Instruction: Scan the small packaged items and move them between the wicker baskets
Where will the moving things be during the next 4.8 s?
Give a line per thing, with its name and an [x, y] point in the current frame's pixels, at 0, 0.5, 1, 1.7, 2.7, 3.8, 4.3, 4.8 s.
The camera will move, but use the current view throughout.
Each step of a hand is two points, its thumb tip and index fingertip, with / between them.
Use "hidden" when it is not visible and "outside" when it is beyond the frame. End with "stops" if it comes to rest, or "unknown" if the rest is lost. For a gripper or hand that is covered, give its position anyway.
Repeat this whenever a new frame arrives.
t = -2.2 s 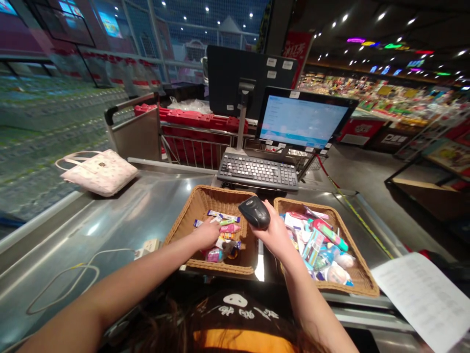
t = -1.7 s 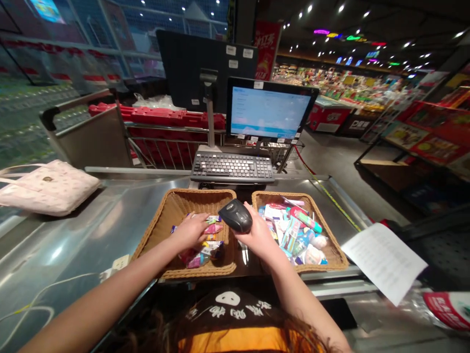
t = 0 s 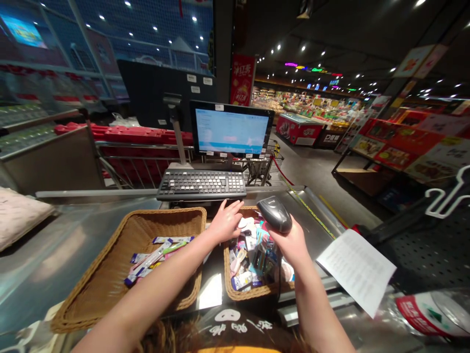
black barcode scanner: [274, 214] [272, 212] [267, 211] [247, 201] [227, 208] [191, 227] [183, 233] [187, 231]
round pink candy with yellow card: [246, 226] [245, 214] [239, 198] [220, 178] [195, 183] [157, 226] [164, 253] [165, 273]
left hand: [239, 229]/[239, 224] [238, 219]/[239, 213] [230, 205]/[234, 196] [212, 186]/[216, 173] [190, 191]/[194, 178] [155, 233]/[161, 220] [163, 259]/[167, 249] [162, 281]/[173, 265]
right hand: [267, 225]/[270, 219] [264, 224]/[268, 217] [260, 222]/[263, 210] [243, 214]/[246, 191] [225, 220]/[225, 201] [189, 242]/[188, 231] [179, 249]/[183, 231] [182, 247]/[186, 225]

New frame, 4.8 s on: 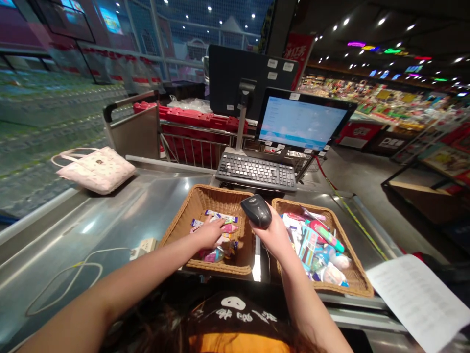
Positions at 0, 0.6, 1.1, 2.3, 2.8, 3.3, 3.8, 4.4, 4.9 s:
black barcode scanner: [256, 210] [307, 212] [350, 217] [351, 218] [350, 216] [349, 212] [332, 201] [306, 201] [291, 204]
round pink candy with yellow card: [223, 239] [228, 241] [232, 242] stops
light blue striped candy pack: hidden hidden [322, 248] [318, 234] [319, 224] [319, 210] [308, 182] [286, 172] [274, 170]
left hand: [218, 245]/[226, 235] [272, 232]/[278, 214] [320, 266]/[318, 230] [301, 243]/[300, 237] [302, 230]/[302, 224] [299, 215]/[299, 209] [282, 189]/[284, 183] [262, 179]/[265, 172] [252, 177]/[255, 170]
right hand: [253, 223]/[255, 205] [299, 224]/[300, 214] [342, 227]/[342, 219] [345, 227]/[344, 218] [344, 225]/[342, 217] [342, 220]/[342, 208] [326, 213]/[329, 194] [304, 215]/[304, 193] [291, 217]/[288, 198]

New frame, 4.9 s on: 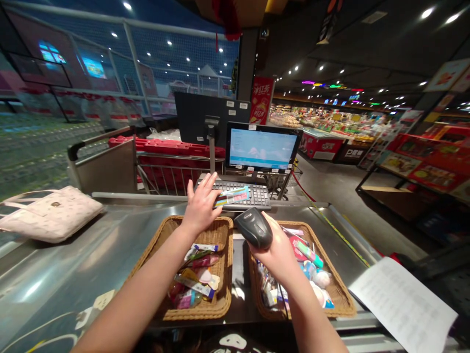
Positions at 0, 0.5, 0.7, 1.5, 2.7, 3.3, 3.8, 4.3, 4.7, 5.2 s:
black barcode scanner: [253, 227] [243, 230] [236, 233] [222, 240] [240, 241] [292, 236] [304, 233] [305, 231] stops
light blue striped candy pack: [233, 196] [223, 204] [215, 208] [200, 249] [198, 281] [193, 281] stops
left hand: [219, 204]/[221, 197] [209, 211]/[211, 204] [201, 217]/[203, 210] [187, 256]/[189, 250] [205, 268]/[203, 257] unknown
right hand: [254, 241]/[250, 222] [243, 244]/[240, 223] [237, 248]/[234, 224] [219, 256]/[220, 233] [239, 258]/[238, 245] [286, 249]/[285, 231] [299, 245]/[298, 229] [303, 244]/[301, 226] [302, 242]/[301, 227] [298, 241]/[298, 226]

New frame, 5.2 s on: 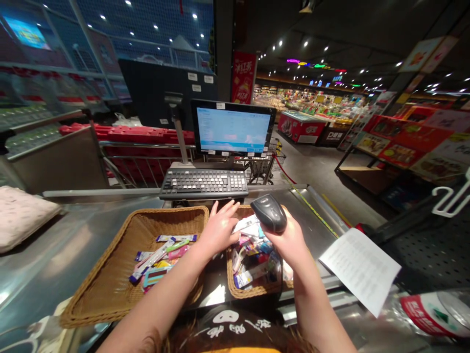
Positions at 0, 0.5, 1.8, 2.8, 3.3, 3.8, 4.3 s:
black barcode scanner: [269, 213] [267, 212] [221, 223] [203, 227] [190, 229] [181, 233] [182, 232]
white and purple stick packet: [246, 224] [237, 214] [199, 191] [178, 209] [167, 226] [171, 245] [173, 256]
left hand: [237, 231]/[237, 231] [225, 223]/[229, 216] [182, 202]/[187, 194] [162, 219]/[167, 213] [151, 237]/[157, 231] [161, 254]/[163, 250] [165, 262]/[170, 257]
right hand: [264, 225]/[266, 210] [259, 224]/[264, 211] [222, 240]/[220, 210] [204, 243]/[202, 216] [189, 246]/[188, 223] [179, 248]/[177, 228] [180, 247]/[178, 228]

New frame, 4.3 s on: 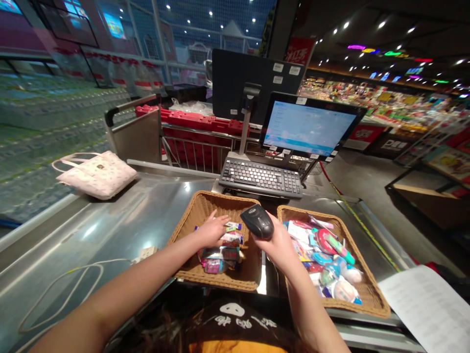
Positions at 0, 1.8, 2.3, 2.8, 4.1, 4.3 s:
black barcode scanner: [257, 222] [374, 238] [385, 239] [387, 240] [347, 221] [335, 218]
small blue candy bottle: hidden hidden [335, 251] [335, 248] [302, 189] [295, 182]
right hand: [256, 235]/[254, 216] [366, 250]/[368, 231] [377, 251]/[376, 235] [379, 250]/[376, 238] [343, 233]/[343, 213] [331, 231]/[332, 207]

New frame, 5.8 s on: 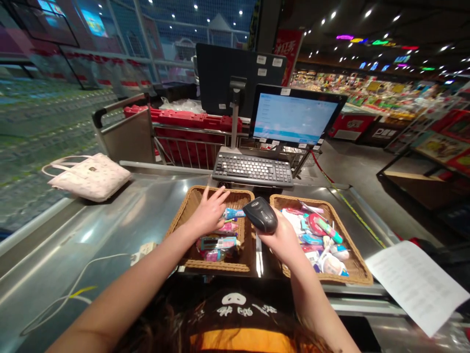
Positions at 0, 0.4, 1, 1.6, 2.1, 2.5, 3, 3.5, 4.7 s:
black barcode scanner: [260, 214] [254, 220] [261, 222] [329, 220] [339, 219] [336, 218] [328, 211] [291, 212] [275, 214]
small blue candy bottle: [234, 213] [228, 242] [233, 256] stops
round pink candy with yellow card: hidden hidden hidden hidden [288, 242] [292, 233] [294, 196] [265, 190] [242, 206]
left hand: [223, 219]/[225, 215] [219, 245]/[227, 236] [223, 250]/[230, 240] [288, 229]/[297, 233] [289, 234]/[290, 236] [296, 223]/[293, 227] [287, 183]/[284, 189] [257, 179]/[255, 185] [234, 195]/[233, 201]
right hand: [259, 228]/[258, 213] [252, 234]/[251, 221] [261, 235]/[259, 222] [321, 231]/[321, 217] [333, 230]/[334, 213] [330, 228]/[330, 215] [322, 223]/[321, 207] [291, 227]/[288, 200] [275, 227]/[273, 203]

